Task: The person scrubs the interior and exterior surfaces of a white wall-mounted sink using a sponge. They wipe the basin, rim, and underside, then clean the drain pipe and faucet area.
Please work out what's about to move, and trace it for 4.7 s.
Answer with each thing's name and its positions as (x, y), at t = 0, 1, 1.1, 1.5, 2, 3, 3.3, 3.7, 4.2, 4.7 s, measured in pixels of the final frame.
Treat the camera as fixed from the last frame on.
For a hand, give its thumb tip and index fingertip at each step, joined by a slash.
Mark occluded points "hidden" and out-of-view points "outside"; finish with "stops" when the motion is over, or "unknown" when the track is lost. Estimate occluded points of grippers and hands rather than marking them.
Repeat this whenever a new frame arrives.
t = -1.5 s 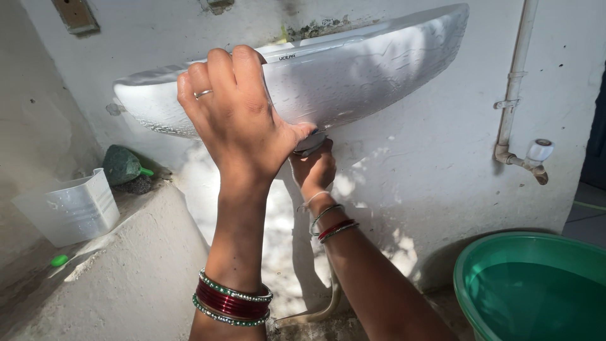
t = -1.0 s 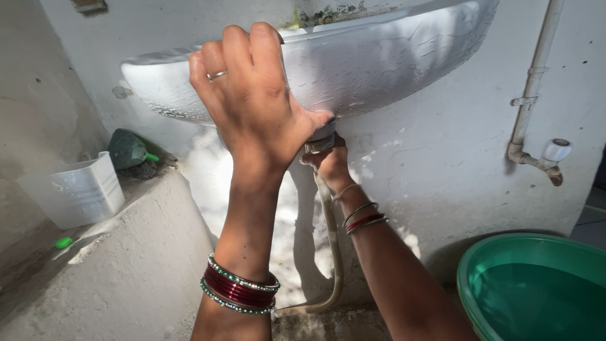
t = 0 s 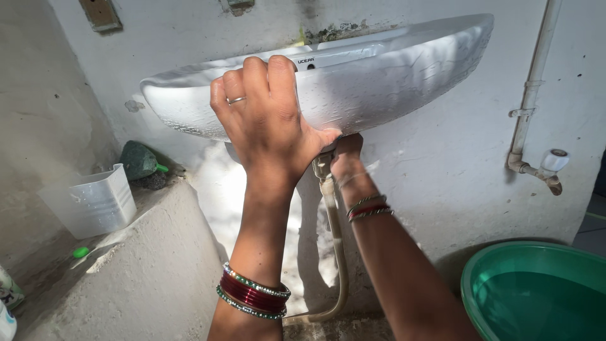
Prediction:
small grey-green scrub sponge: hidden (376, 124) (369, 131) (354, 117) (328, 90) (330, 104) (289, 147) (269, 154) (403, 111) (408, 107)
left hand: (351, 126)/(290, 78) (292, 89)/(272, 88) (290, 92)/(271, 91) (281, 96)/(264, 97) (269, 90)/(260, 98) (221, 36)/(278, 79) (214, 36)/(275, 71) (245, 68)/(271, 74) (254, 73)/(255, 98) (287, 64)/(280, 95)
right hand: (351, 119)/(332, 124) (424, 107)/(416, 88) (426, 108)/(420, 91) (351, 120)/(374, 88) (322, 121)/(324, 90) (303, 144)/(280, 131) (295, 161)/(276, 147) (328, 156)/(309, 126) (378, 117)/(425, 89) (402, 101)/(430, 72)

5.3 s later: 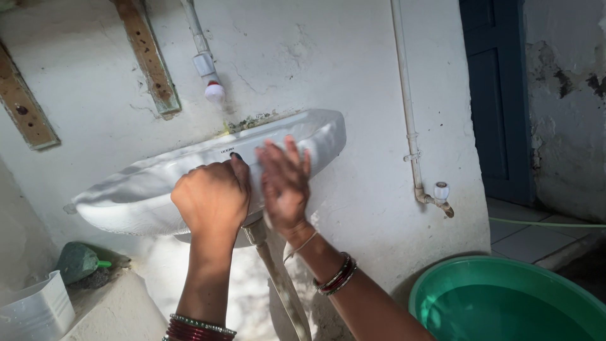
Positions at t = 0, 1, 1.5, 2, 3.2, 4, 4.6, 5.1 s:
small grey-green scrub sponge: hidden (309, 135) (343, 122) (325, 141) (295, 205) (357, 132) (243, 215) (259, 207)
left hand: (237, 155)/(232, 182) (188, 171)/(185, 193) (165, 181)/(166, 203) (171, 183)/(171, 206) (167, 184)/(175, 197) (158, 191)/(166, 197) (158, 177)/(162, 190) (164, 236)/(161, 210)
right hand: (287, 165)/(287, 141) (299, 212)/(317, 152) (353, 111)/(346, 97) (320, 166)/(331, 131) (306, 200)/(325, 182) (358, 130)/(365, 111) (253, 183)/(244, 150) (263, 199)/(249, 185)

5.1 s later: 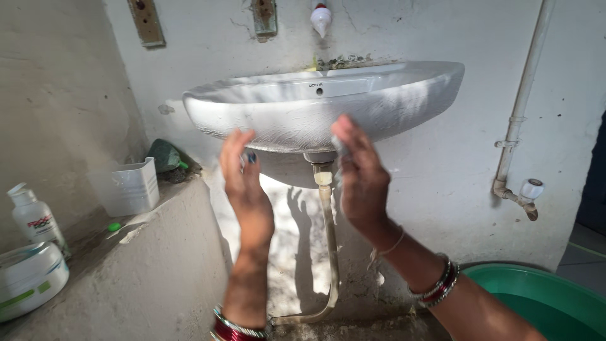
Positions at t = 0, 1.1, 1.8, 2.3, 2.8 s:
small grey-green scrub sponge: (339, 152) hidden (275, 130) hidden hidden
left hand: (252, 154)/(253, 131) (256, 135)/(213, 125) (283, 127)/(258, 99) (350, 118)/(346, 82) (410, 114)/(406, 74)
right hand: (345, 145)/(335, 128) (352, 113)/(377, 96) (377, 78)/(395, 104) unknown

